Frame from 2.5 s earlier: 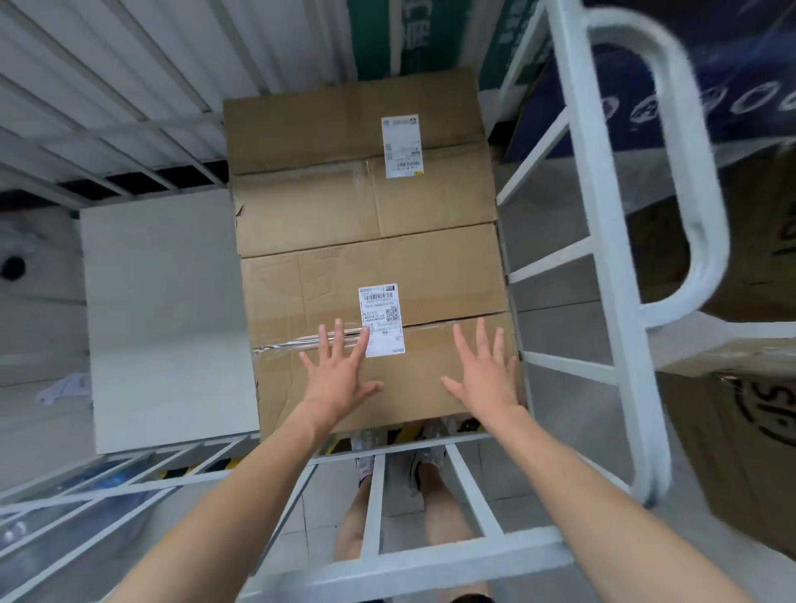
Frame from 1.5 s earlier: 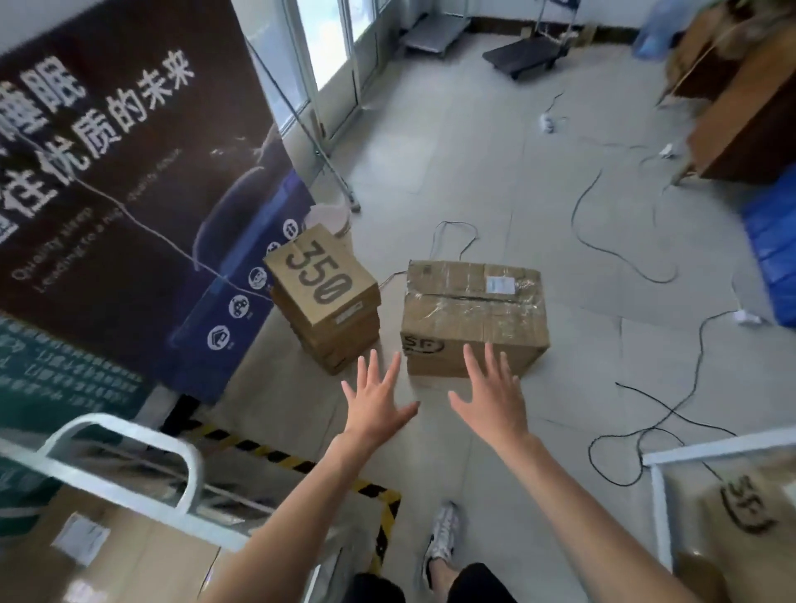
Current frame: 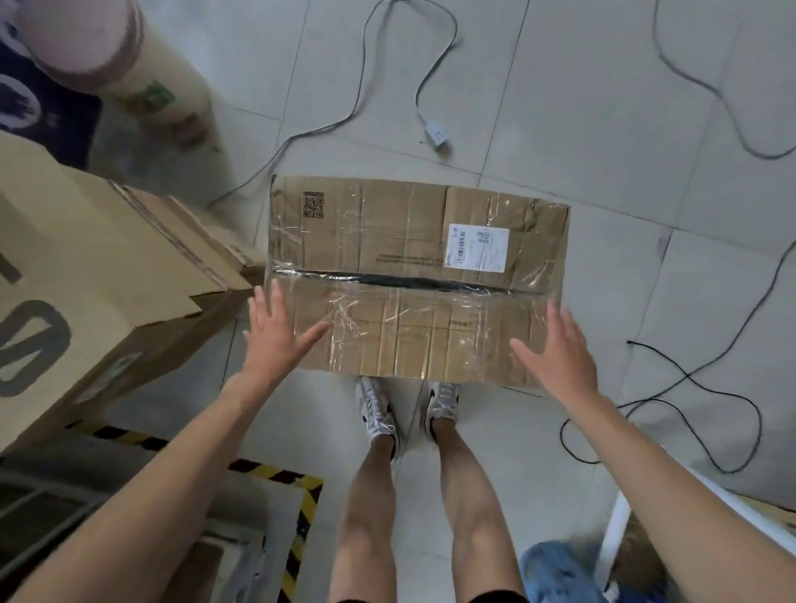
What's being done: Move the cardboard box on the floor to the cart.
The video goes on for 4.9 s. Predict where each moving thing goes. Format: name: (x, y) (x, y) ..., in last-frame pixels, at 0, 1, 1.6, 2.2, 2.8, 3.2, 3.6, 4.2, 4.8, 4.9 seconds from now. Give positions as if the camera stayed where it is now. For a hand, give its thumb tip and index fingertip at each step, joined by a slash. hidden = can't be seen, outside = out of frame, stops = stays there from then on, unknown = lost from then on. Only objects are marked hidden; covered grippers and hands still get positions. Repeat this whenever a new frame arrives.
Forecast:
cardboard box wrapped in clear tape: (417, 280) (479, 189) hidden hidden hidden hidden outside outside outside outside
left hand: (328, 324)/(273, 282) (254, 271)/(188, 234) unknown
right hand: (512, 339)/(556, 299) (716, 237)/(761, 218) unknown

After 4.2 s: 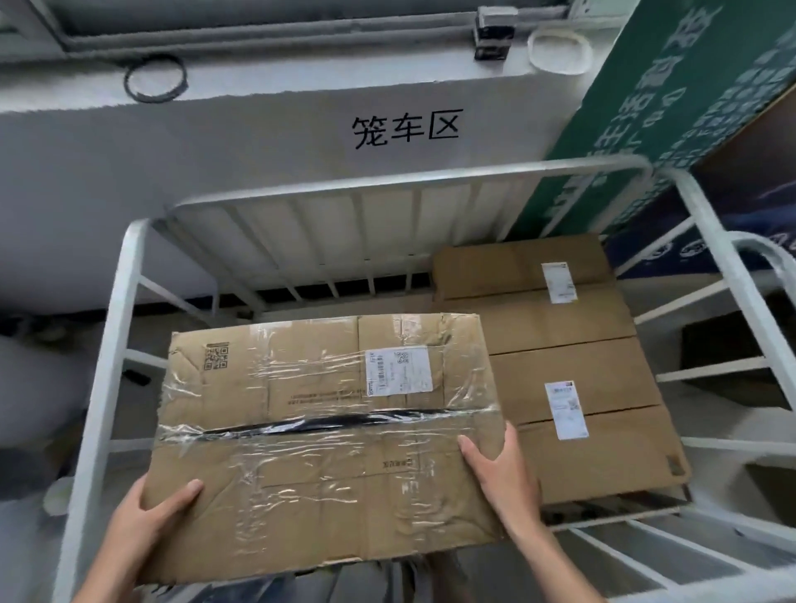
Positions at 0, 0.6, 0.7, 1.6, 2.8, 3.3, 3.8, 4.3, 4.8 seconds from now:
cardboard box wrapped in clear tape: (326, 441) (320, 389) (325, 381) (348, 351) (358, 327) (358, 327) (358, 327) hidden hidden
left hand: (201, 488)/(177, 481) (235, 413)/(226, 417) (248, 404)/(242, 410) (336, 388)/(308, 364) (357, 355)/(344, 327) (415, 404)/(395, 356) outside outside outside
right hand: (460, 435)/(495, 421) (403, 383)/(430, 375) (403, 375)/(425, 369) (384, 386)/(393, 352) (404, 356)/(401, 330) (479, 421)/(488, 376) outside outside outside

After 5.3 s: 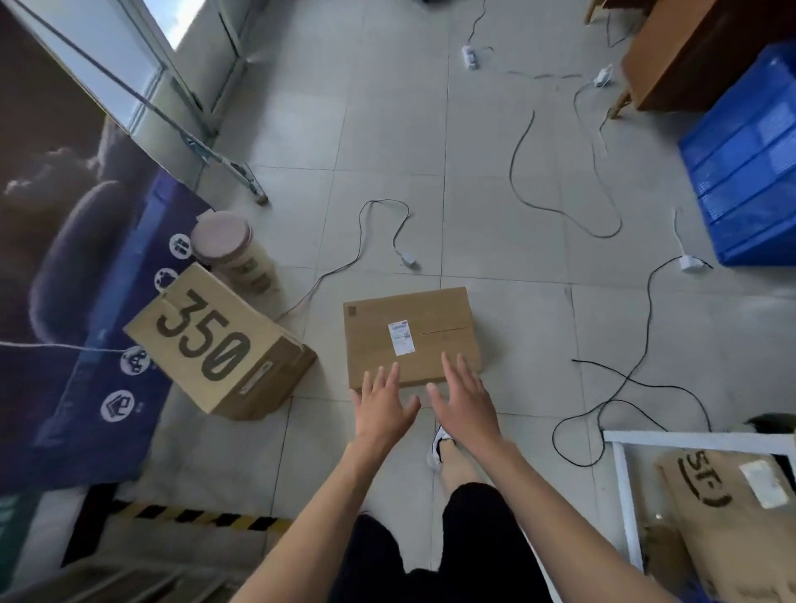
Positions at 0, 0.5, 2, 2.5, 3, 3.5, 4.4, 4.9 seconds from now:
flat plain cardboard box with white label: (410, 336) (410, 336) (408, 307) (394, 245) (320, 238) outside hidden hidden
left hand: (416, 394)/(392, 361) (413, 334)/(391, 317) (363, 329)/(344, 328) (328, 277)/(298, 279) (216, 333)/(161, 361) outside unknown
right hand: (432, 383)/(447, 351) (445, 313)/(451, 296) (457, 307)/(483, 304) (470, 241)/(501, 232) (413, 195)/(439, 171) (87, 576)/(109, 447) outside outside

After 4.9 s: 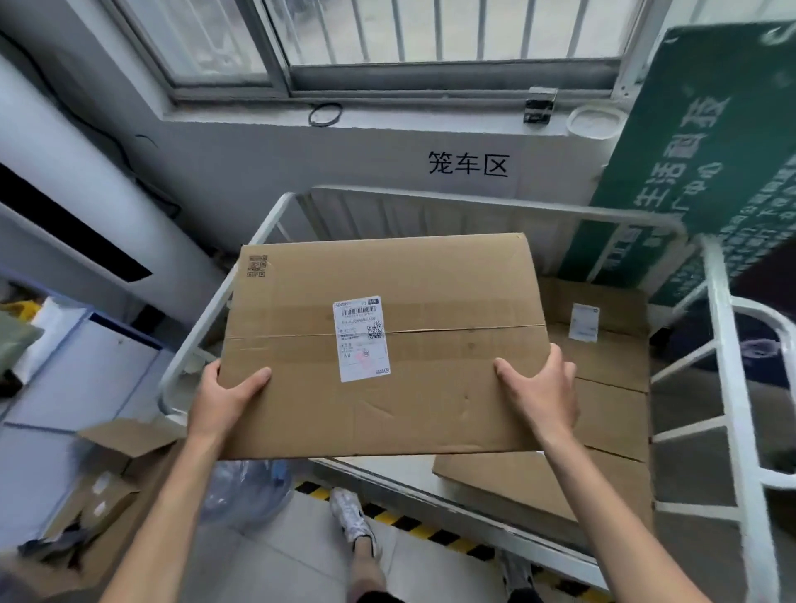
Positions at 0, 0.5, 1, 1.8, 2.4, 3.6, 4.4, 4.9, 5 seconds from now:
flat plain cardboard box with white label: (386, 344) (326, 343) (346, 391) (371, 403) (378, 401) (388, 397) stops
left hand: (267, 369)/(236, 363) (256, 336)/(238, 328) (288, 382)/(277, 375) (323, 400)/(311, 393) (329, 398)/(317, 394) (389, 411)/(416, 373) outside outside outside
right hand: (500, 356)/(550, 344) (397, 374)/(444, 380) (397, 415)/(432, 423) (415, 425)/(445, 430) (399, 436)/(413, 414) (415, 442)/(456, 428) outside outside outside

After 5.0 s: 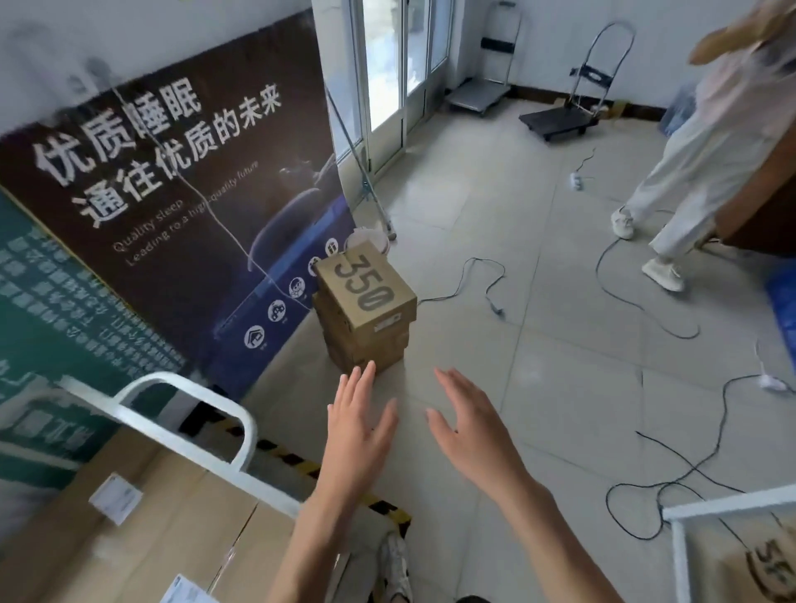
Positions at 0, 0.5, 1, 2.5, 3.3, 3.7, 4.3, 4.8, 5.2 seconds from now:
cardboard shoebox marked 350: (366, 287) (366, 287) (366, 287) (362, 286) (347, 279) (344, 243) (454, 268) (489, 383) outside
left hand: (394, 396)/(371, 357) (439, 270)/(419, 248) (404, 216)/(379, 206) (377, 276)/(387, 307) (376, 267)/(381, 288) (390, 208)/(399, 240) (536, 218)/(571, 271) (608, 334)/(678, 405) (663, 579)/outside
right hand: (429, 406)/(436, 365) (463, 265)/(466, 246) (418, 200)/(409, 190) (362, 238)/(342, 241) (352, 232)/(335, 235) (349, 183)/(319, 188) (443, 190)/(406, 198) (469, 276)/(426, 284) (440, 446)/(381, 467)

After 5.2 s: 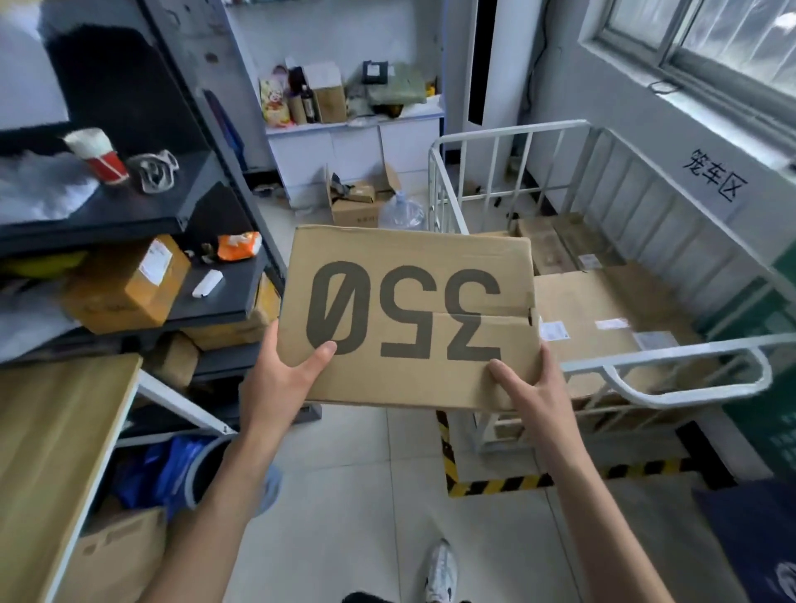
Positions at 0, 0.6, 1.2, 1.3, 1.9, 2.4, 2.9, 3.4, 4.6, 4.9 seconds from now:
cardboard shoebox marked 350: (408, 317) (469, 225) (554, 246) (557, 249) (529, 310) (541, 310) stops
left hand: (333, 342)/(281, 315) (408, 189)/(392, 175) (518, 184)/(515, 174) (526, 187)/(523, 177) (512, 259)/(517, 253) (530, 242)/(546, 237) (539, 305)/(578, 313) (503, 432)/(550, 458) outside outside
right hand: (493, 362)/(520, 335) (503, 236)/(533, 240) (564, 255)/(586, 269) (566, 256)/(588, 274) (533, 316)/(543, 331) (533, 279)/(551, 299) (531, 330)/(549, 360) (466, 461)/(465, 517) outside outside

